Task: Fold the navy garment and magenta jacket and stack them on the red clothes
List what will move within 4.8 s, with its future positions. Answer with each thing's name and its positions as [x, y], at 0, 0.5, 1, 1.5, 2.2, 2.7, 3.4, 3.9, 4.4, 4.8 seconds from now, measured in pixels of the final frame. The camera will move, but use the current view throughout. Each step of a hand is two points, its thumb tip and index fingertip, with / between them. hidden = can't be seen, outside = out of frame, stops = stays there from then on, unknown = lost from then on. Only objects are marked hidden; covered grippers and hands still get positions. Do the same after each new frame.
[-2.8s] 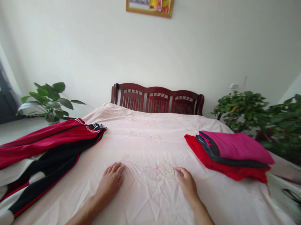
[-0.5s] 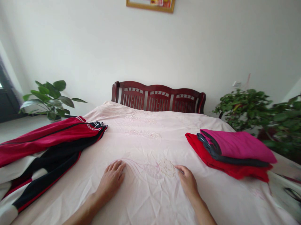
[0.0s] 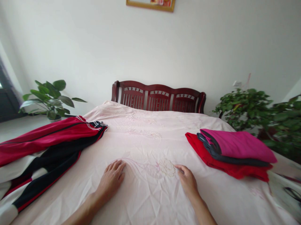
red, white and navy track jacket: [46, 144] [46, 144] [46, 144] [46, 144] [46, 144] [70, 146] [110, 148] [128, 165] stops
left hand: [121, 172]/[125, 164] [121, 172]/[125, 163] [121, 173]/[125, 164] [121, 173]/[125, 164] [80, 144]/[80, 137] unknown

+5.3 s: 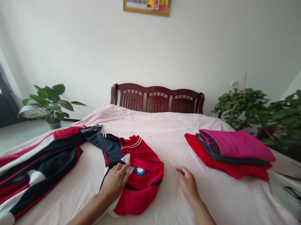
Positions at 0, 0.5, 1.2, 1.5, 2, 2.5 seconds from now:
red, white and navy track jacket: [126, 169] [126, 169] [131, 171] [144, 165] [142, 164] [141, 167]
left hand: [129, 171]/[132, 164] [128, 171]/[131, 167] [130, 175]/[136, 171] [126, 167]/[129, 162] [128, 157]/[130, 153] [128, 144]/[130, 144]
right hand: [180, 172]/[175, 167] [170, 174]/[164, 170] [161, 176]/[156, 174] [180, 167]/[177, 164] [180, 169]/[178, 166] [176, 176]/[170, 169]

